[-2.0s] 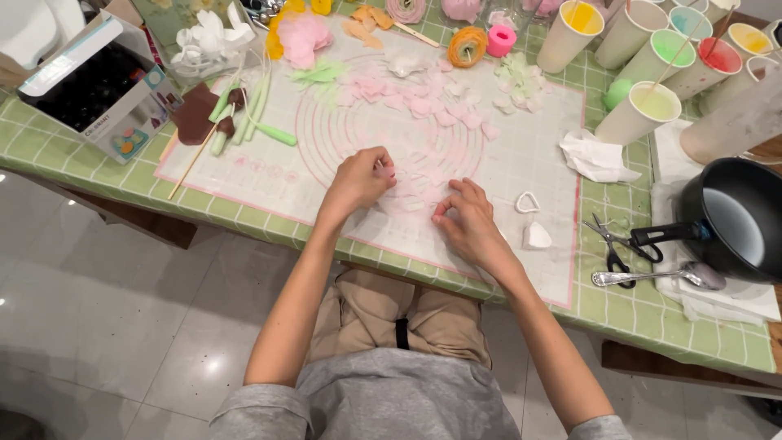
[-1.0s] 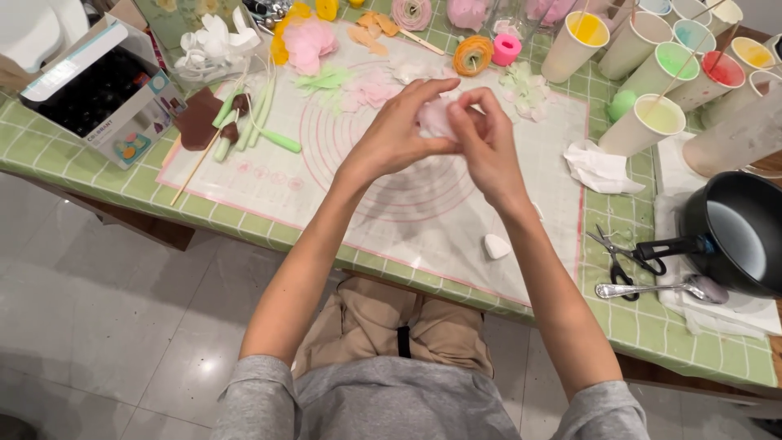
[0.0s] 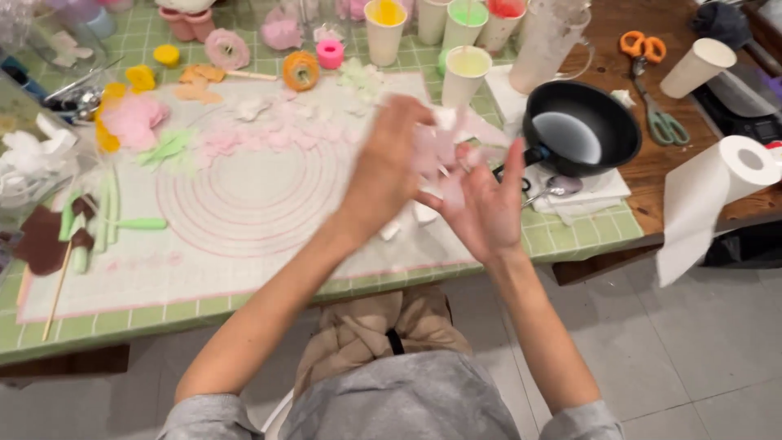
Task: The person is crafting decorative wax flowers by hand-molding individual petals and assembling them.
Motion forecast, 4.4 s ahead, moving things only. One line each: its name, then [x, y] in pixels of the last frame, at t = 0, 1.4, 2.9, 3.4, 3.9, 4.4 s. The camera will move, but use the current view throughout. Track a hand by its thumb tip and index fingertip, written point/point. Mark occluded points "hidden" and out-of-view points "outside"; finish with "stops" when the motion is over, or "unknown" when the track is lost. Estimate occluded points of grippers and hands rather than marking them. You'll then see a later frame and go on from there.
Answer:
thin pink wax sheet: [445, 155] outside outside outside outside outside
left hand: [437, 170]/[430, 125] outside outside outside outside outside
right hand: [509, 149]/[449, 137] outside outside outside outside outside

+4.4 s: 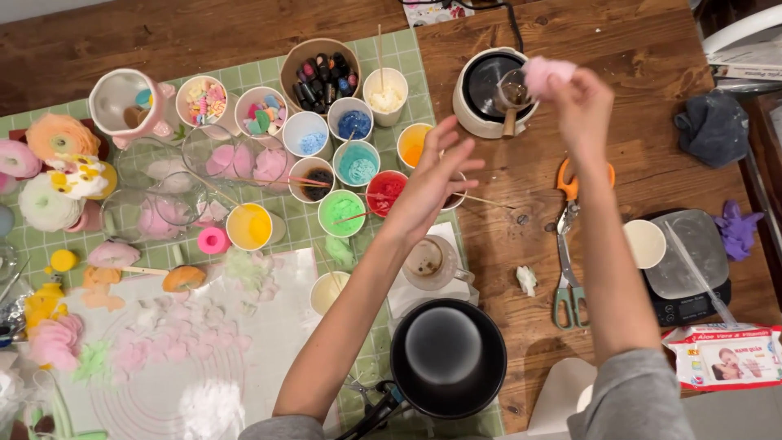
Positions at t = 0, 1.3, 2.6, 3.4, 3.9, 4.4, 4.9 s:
thin pink wax sheet: [546, 76] [517, 75] [573, 93] stops
orange wax flower: [184, 279] [184, 279] [184, 279] [184, 279] [184, 279] [184, 237] [264, 363]
left hand: [461, 138]/[451, 115] [444, 168]/[462, 164] [212, 304]/[228, 293] [236, 321]/[246, 312] [166, 328]/[119, 320] [197, 247]/[166, 215] [245, 379]/[266, 343]
right hand: [554, 78]/[548, 72] [524, 92]/[529, 87] [548, 146]/[554, 136] [373, 357]/[365, 342] [306, 382]/[301, 368] [293, 407]/[288, 390] [325, 365]/[299, 329]

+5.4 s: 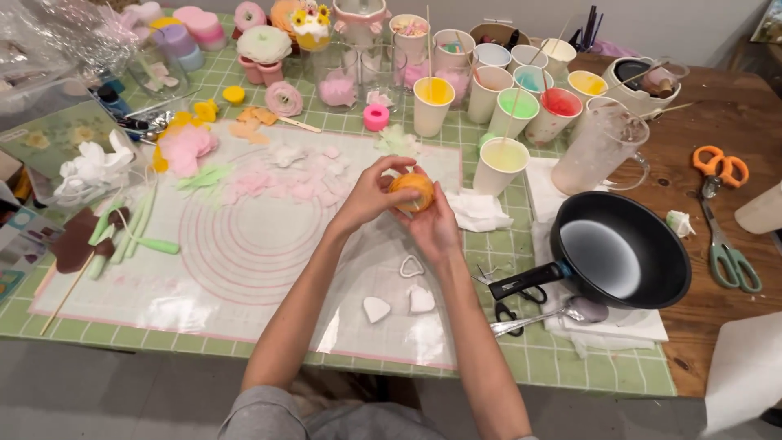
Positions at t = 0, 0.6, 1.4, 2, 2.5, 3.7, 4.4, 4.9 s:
orange wax flower: [411, 192] [419, 195] [428, 189] [427, 188] [403, 197] [412, 186] stops
orange wax petal: [258, 139] [258, 139] [258, 139] [258, 139] [258, 139] hidden [257, 127] [333, 100]
left hand: [415, 195]/[413, 167] [424, 208]/[422, 159] [411, 197]/[414, 164] [418, 201]/[411, 167] [306, 145]/[312, 140] [259, 130]/[258, 121] [258, 127]/[253, 122] [330, 95]/[332, 90]
right hand: [440, 182]/[415, 166] [449, 180]/[420, 171] [460, 179]/[442, 160] [458, 173]/[432, 157] [427, 182]/[399, 173] [430, 173]/[406, 164] [436, 169]/[408, 163] [439, 173]/[414, 167]

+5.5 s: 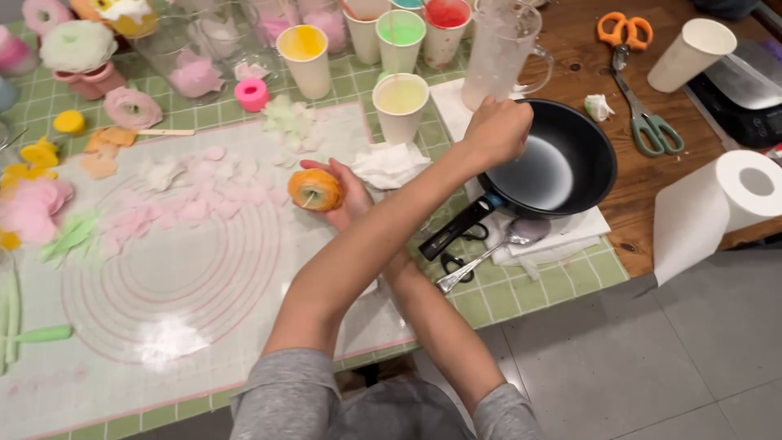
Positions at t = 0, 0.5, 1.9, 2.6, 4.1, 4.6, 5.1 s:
orange wax flower: [315, 189] [313, 186] [333, 194] [337, 196] [335, 198] [330, 191] [335, 190]
left hand: [517, 142]/[517, 140] [527, 162]/[530, 154] [311, 171]/[312, 165] [316, 185]/[323, 177] [325, 198]/[323, 165] [319, 185]/[310, 155] [317, 182]/[312, 154]
right hand: [335, 161]/[302, 164] [331, 157]/[299, 160] [349, 158]/[321, 158] [341, 164]/[316, 154] [344, 162]/[322, 152] [341, 165]/[309, 159] [348, 164]/[322, 165]

